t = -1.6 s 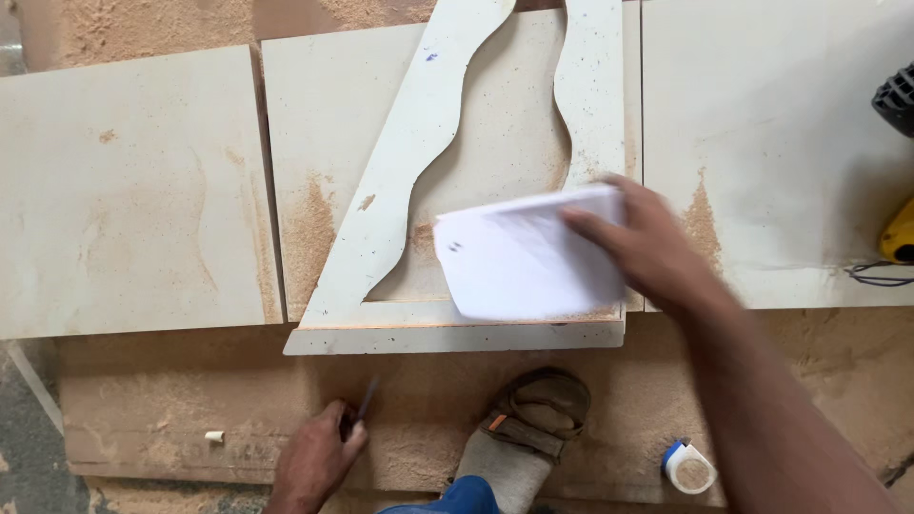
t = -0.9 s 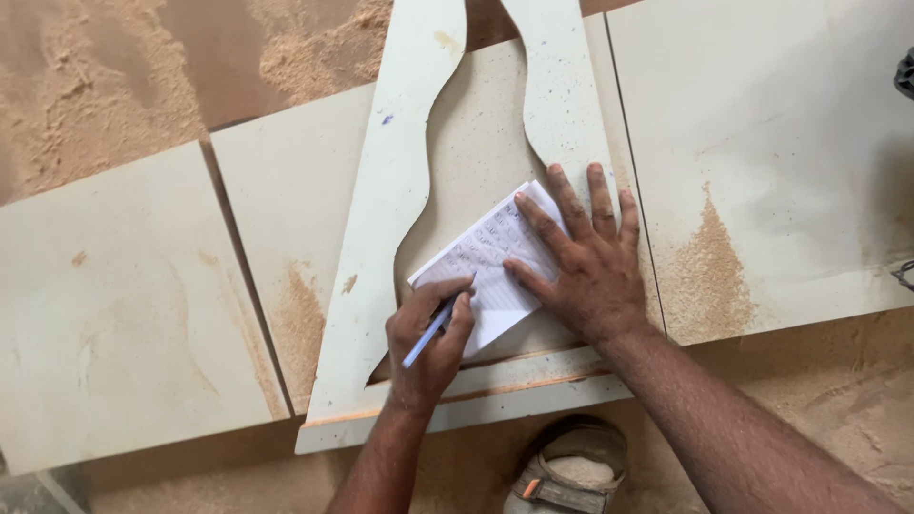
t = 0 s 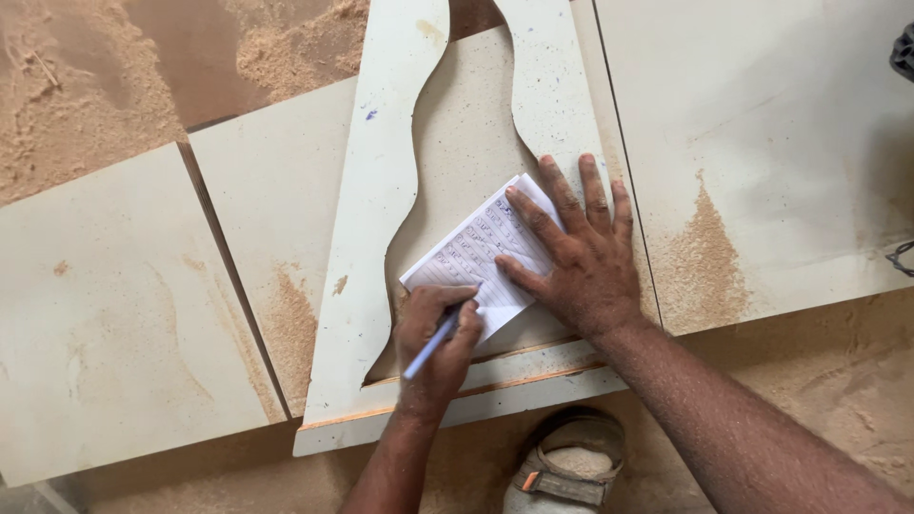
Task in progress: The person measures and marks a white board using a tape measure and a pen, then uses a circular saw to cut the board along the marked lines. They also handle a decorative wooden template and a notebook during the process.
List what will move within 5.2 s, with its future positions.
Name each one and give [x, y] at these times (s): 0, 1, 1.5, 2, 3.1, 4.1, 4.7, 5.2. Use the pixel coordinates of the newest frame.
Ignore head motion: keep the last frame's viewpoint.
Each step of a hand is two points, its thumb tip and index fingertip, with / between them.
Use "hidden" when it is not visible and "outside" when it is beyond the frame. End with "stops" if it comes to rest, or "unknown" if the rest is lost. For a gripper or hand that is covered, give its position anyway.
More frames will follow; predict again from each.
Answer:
small white notebook: [486, 261] [508, 276] [593, 257] [651, 232] [594, 209] outside outside outside
blue pen: [434, 341] [430, 345] [437, 335] [461, 324] [195, 335] [858, 342] outside outside
left hand: [468, 306]/[469, 294] [447, 313]/[445, 282] [448, 302]/[445, 285] [473, 292]/[475, 287] [202, 308]/[202, 304] [740, 307]/[748, 280] outside [666, 290]/[601, 234]
right hand: [502, 267]/[513, 192] [517, 275]/[551, 190] [643, 218]/[659, 201] [678, 214]/[687, 195] [760, 164]/[759, 153] [890, 257]/[895, 211] outside [828, 372]/[808, 331]

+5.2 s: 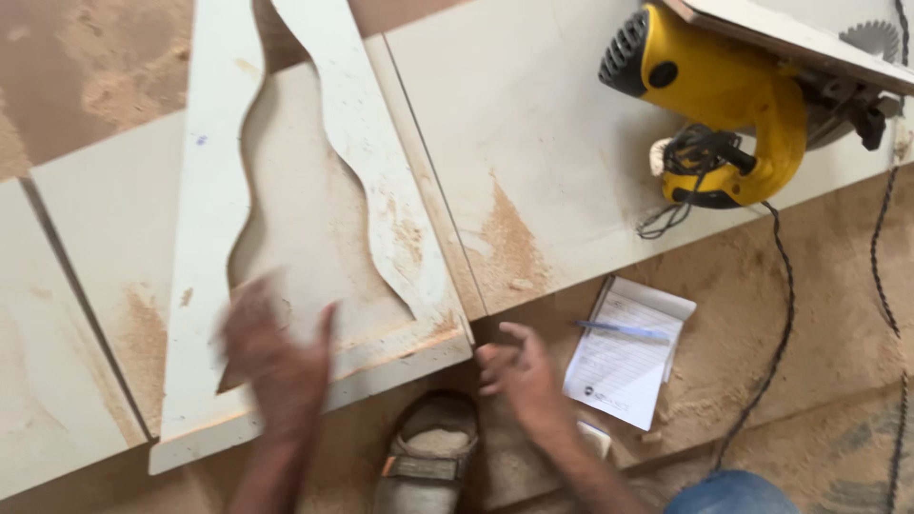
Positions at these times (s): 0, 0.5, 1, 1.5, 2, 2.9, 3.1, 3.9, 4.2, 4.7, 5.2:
white triangular wooden template: [307, 236] [217, 260] [198, 257] [298, 263] [318, 233] [349, 109] [372, 110] [462, 114] [392, 63] stops
short white cut board: [60, 343] [60, 343] [60, 343] outside outside [2, 413] [113, 385] [178, 348] [178, 364] [181, 371] [84, 425]
short white cut board: [264, 236] [264, 236] [264, 236] [264, 236] [264, 236] [264, 236] [264, 236] [264, 236] [264, 236] [226, 350] [146, 393]
left hand: [342, 306]/[268, 269] [260, 343]/[173, 325] [259, 326]/[201, 316] [19, 473]/[54, 491] outside [145, 468]/[203, 465] [242, 459]/[275, 453] [174, 465]/[233, 446] [83, 506]/outside [51, 404]/[95, 444] outside
right hand: [487, 347]/[498, 329] [467, 328]/[466, 336] [338, 397]/[348, 398] [207, 489]/[236, 472] [234, 444]/[220, 418] [18, 311]/[15, 270] [21, 305]/[17, 266] [191, 326]/[168, 294] [334, 398]/[376, 392] [288, 440]/[352, 453] [294, 421]/[316, 420]

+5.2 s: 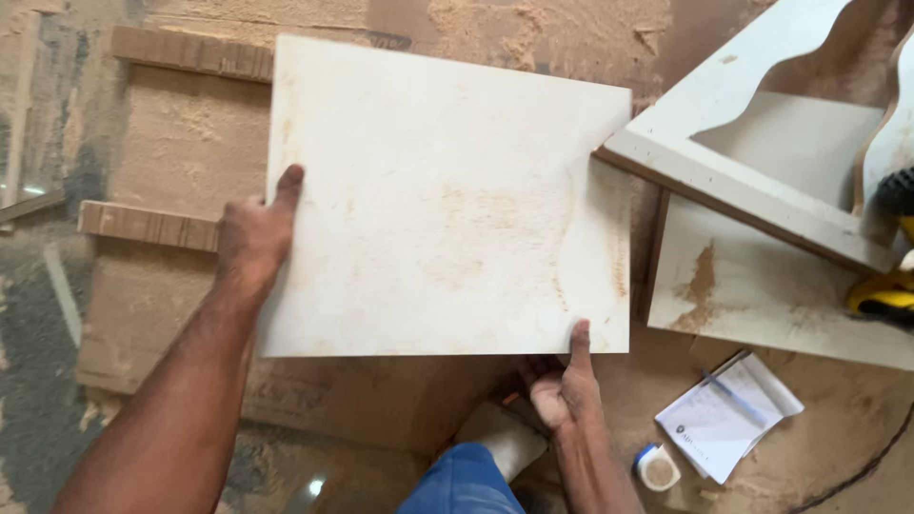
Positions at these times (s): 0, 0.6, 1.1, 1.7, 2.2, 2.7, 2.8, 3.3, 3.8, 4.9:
blue pen: [734, 398] [734, 398] [734, 398] [734, 398] [734, 398] [734, 398] [734, 398] [734, 398] [717, 445] [847, 209]
white triangular wooden template: [793, 121] [793, 121] [793, 121] [793, 121] [793, 121] [793, 121] [793, 121] [793, 121] [793, 121] outside
short white cut board: [448, 207] [342, 241] [296, 352] [248, 504] outside hidden hidden hidden hidden hidden
short white cut board: [448, 210] [355, 235] [312, 341] outside hidden hidden hidden hidden hidden hidden
yellow circular saw: [891, 250] [891, 250] [891, 250] [891, 250] [891, 250] [891, 250] [891, 250] [891, 250] [891, 250] [859, 299]
blue and white tape measure: [657, 467] [657, 467] [657, 467] [657, 467] [657, 467] [657, 467] [657, 467] [657, 467] outside outside
left hand: [294, 173]/[277, 234] [159, 342]/[199, 376] [217, 491]/[264, 486] outside outside unknown
right hand: [584, 326]/[551, 332] [513, 268]/[524, 243] [420, 250]/[439, 239] [276, 338]/[302, 307] [624, 391]/[614, 370] outside outside outside outside outside

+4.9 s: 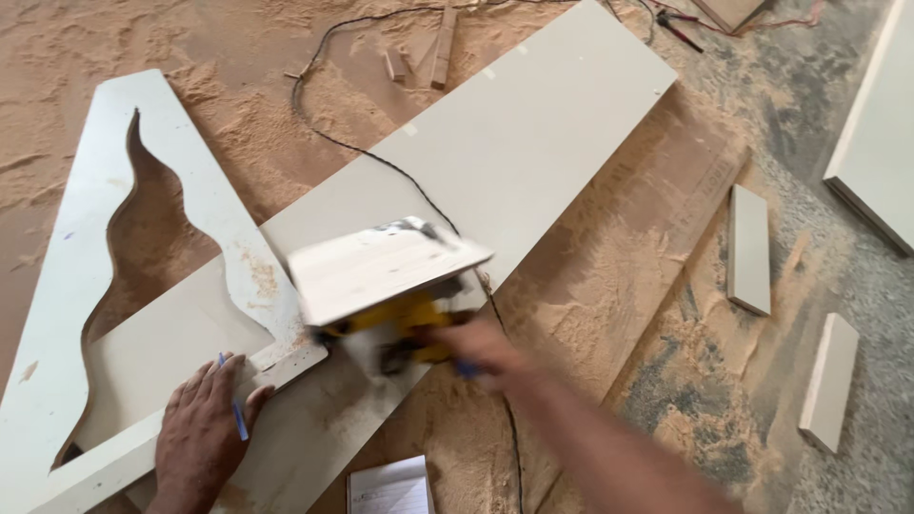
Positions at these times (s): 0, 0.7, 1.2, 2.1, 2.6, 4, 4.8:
blue pen: [234, 400] [278, 358] [302, 459] [198, 476] [301, 371] outside outside
white triangular wooden template: [157, 300] [201, 285] [161, 316] [187, 373] [271, 279] [317, 265] [317, 265]
long white board: [421, 207] [421, 207] [421, 207] [421, 207] [416, 265] [305, 326] [252, 435]
yellow circular saw: [393, 300] [750, 269] [731, 219] stops
blue and white tape measure: [466, 366] [812, 337] [706, 371] [505, 435] [431, 494] [464, 391] outside
left hand: [270, 396]/[232, 360] [309, 378]/[276, 318] [311, 438]/[311, 422] [246, 486]/[206, 427] [330, 375]/[300, 343] outside outside
right hand: [419, 334]/[421, 348] [762, 283]/[765, 301] [768, 310]/[783, 303] [496, 456]/[506, 431] [369, 471]/[416, 465] [441, 359]/[441, 358] outside

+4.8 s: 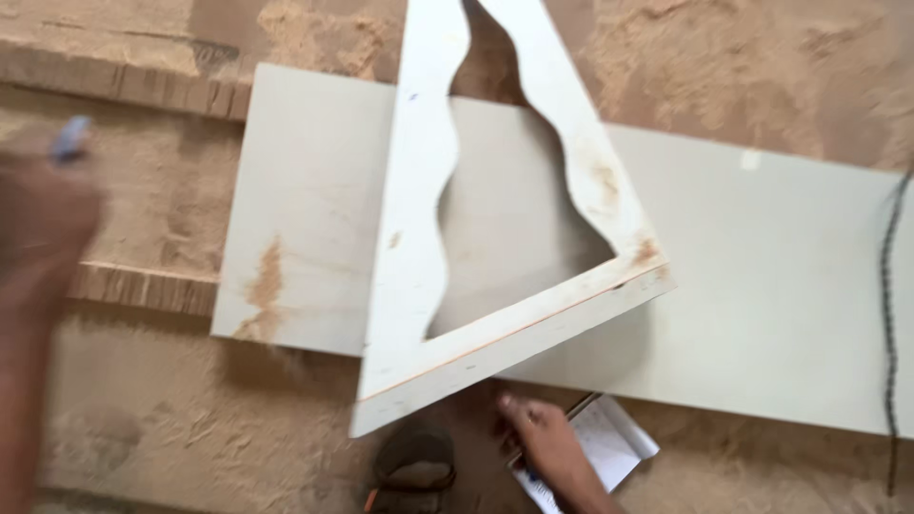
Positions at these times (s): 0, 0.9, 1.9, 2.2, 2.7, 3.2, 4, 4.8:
blue pen: [69, 140] [495, 188] [546, 395] [292, 274] [423, 295] [270, 280] [329, 394] [39, 315]
white triangular wooden template: [507, 214] [579, 81] [616, 60] [616, 60] [616, 60] [616, 60] hidden hidden
long white board: [600, 257] [473, 223] stops
blue and white tape measure: [531, 471] [571, 341] [595, 344] [564, 343] [433, 342] [475, 370] [379, 426] [482, 341]
left hand: [104, 144]/[87, 174] [509, 190]/[495, 219] [523, 421]/[551, 378] [318, 263]/[282, 212] [421, 320]/[439, 279] [294, 265]/[290, 236] [368, 415]/[363, 410] [72, 297]/[64, 291]
right hand: [503, 398]/[502, 437] [598, 304]/[569, 317] [614, 304]/[605, 303] [570, 306]/[567, 304] [410, 338]/[423, 321] [472, 349]/[466, 337] [345, 453]/[368, 359] [475, 351]/[477, 332]

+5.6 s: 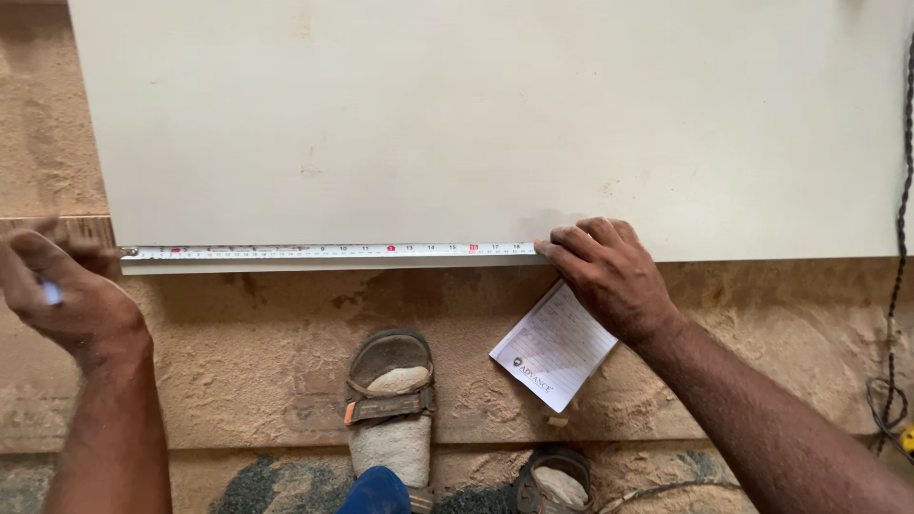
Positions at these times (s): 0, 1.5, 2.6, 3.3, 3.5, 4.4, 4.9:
blue pen: [50, 291] [478, 358] [453, 256] [453, 253] [449, 250] [422, 192] [676, 321]
blue and white tape measure: [560, 250] [560, 257] [556, 251] [555, 249] [555, 249] [767, 287] [717, 322]
left hand: [26, 243]/[64, 230] [517, 343]/[516, 336] [488, 255]/[484, 249] [490, 245]/[484, 243] [486, 242]/[484, 245] [450, 221]/[459, 201] [618, 310]/[612, 304]
right hand: [566, 263]/[545, 240] [560, 270]/[544, 250] [551, 272]/[538, 246] [548, 269]/[536, 243] [548, 269]/[536, 243] [783, 252]/[842, 207] [709, 300]/[703, 286]

